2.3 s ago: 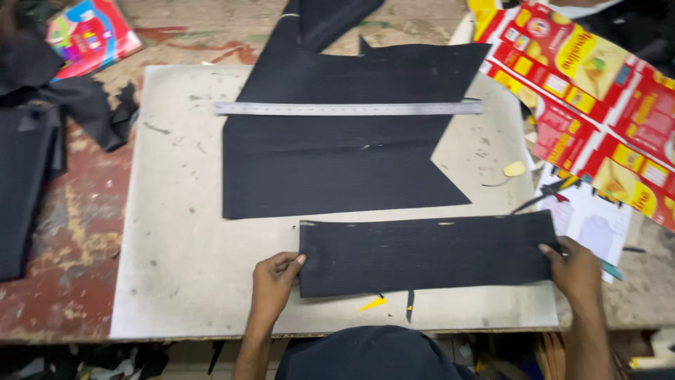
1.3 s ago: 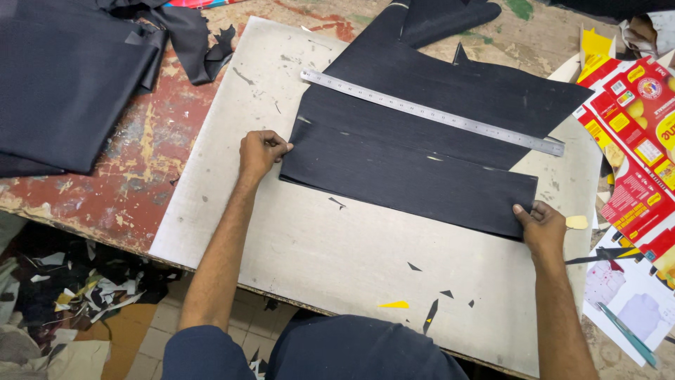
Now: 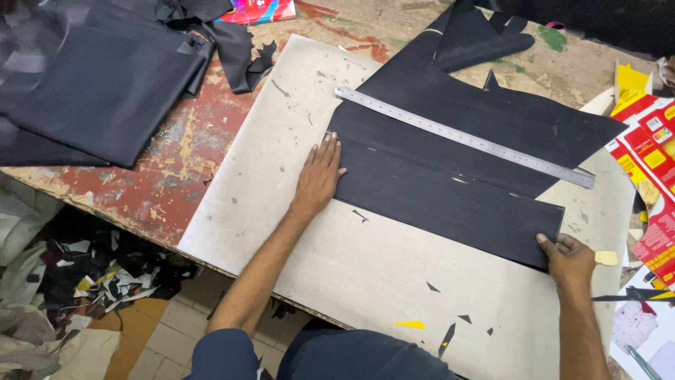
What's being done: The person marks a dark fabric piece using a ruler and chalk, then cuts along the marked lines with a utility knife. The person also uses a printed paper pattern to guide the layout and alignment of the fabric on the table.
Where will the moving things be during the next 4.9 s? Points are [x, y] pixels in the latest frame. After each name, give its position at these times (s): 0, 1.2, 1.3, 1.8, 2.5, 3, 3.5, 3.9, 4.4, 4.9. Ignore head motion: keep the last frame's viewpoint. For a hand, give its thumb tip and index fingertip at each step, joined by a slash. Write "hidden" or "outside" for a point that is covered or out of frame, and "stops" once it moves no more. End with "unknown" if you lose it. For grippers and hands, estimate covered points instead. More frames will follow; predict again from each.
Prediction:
teal utility knife: [644, 365] [644, 365] [644, 365] [644, 365] [653, 375] [388, 148] [361, 125] [382, 140] [526, 189] [616, 230]
left hand: [346, 170]/[338, 142] [351, 166]/[345, 139] [351, 165]/[345, 139] [350, 163]/[345, 136] [347, 167]/[341, 139] [353, 168]/[338, 139] [360, 168]/[343, 138] [354, 169]/[342, 139] [351, 168]/[340, 140] [348, 167]/[338, 139]
right hand: [538, 239]/[547, 240] [552, 226]/[567, 226] [545, 228]/[561, 229] [540, 232]/[555, 234] outside/[654, 371] [386, 151]/[384, 142] [352, 132]/[349, 126] [363, 141]/[361, 132] [486, 197]/[482, 177] [569, 219]/[558, 209]

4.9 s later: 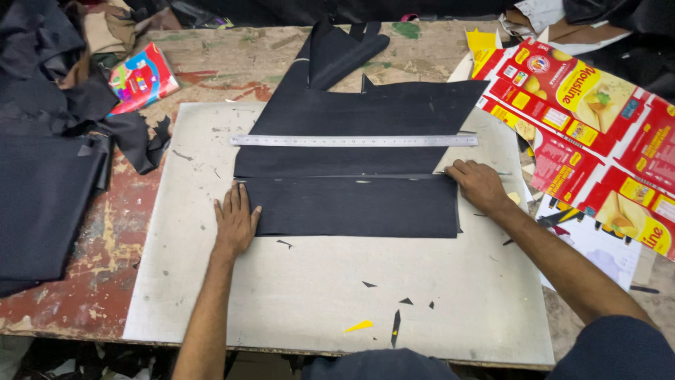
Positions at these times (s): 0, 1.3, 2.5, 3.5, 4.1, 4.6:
dark fabric strip with chalk marks: [348, 207] [139, 266] [151, 272] stops
teal utility knife: [475, 174] [415, 255] [219, 188] [223, 245] [428, 197] [432, 169]
left hand: [259, 206]/[240, 184] [13, 223]/outside [226, 169]/[231, 165] [253, 171]/[255, 170] [385, 199]/[394, 176] [422, 162]/[414, 151]
right hand: [459, 175]/[447, 169] [419, 256]/[418, 249] [221, 188]/[226, 177] [225, 246]/[232, 234] [422, 196]/[429, 185] [430, 173]/[433, 160]

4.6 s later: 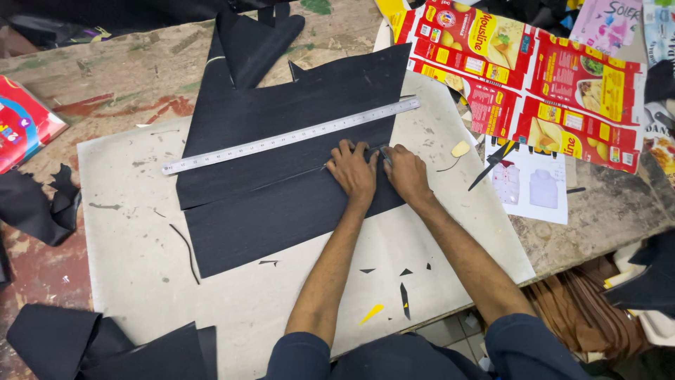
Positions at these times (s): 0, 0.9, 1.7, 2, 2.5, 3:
teal utility knife: [387, 159] [396, 178] [442, 197] stops
plain dark fabric strip: [287, 215] [287, 215] [298, 205] [309, 212] outside outside
left hand: [377, 155]/[367, 145] [383, 167]/[400, 164] [217, 239]/[190, 250] [272, 274]/[267, 262] outside outside
right hand: [387, 164]/[386, 150] [396, 187]/[395, 176] [373, 217]/[368, 191] [325, 213]/[305, 171] [137, 357]/[136, 332] outside/[105, 350]

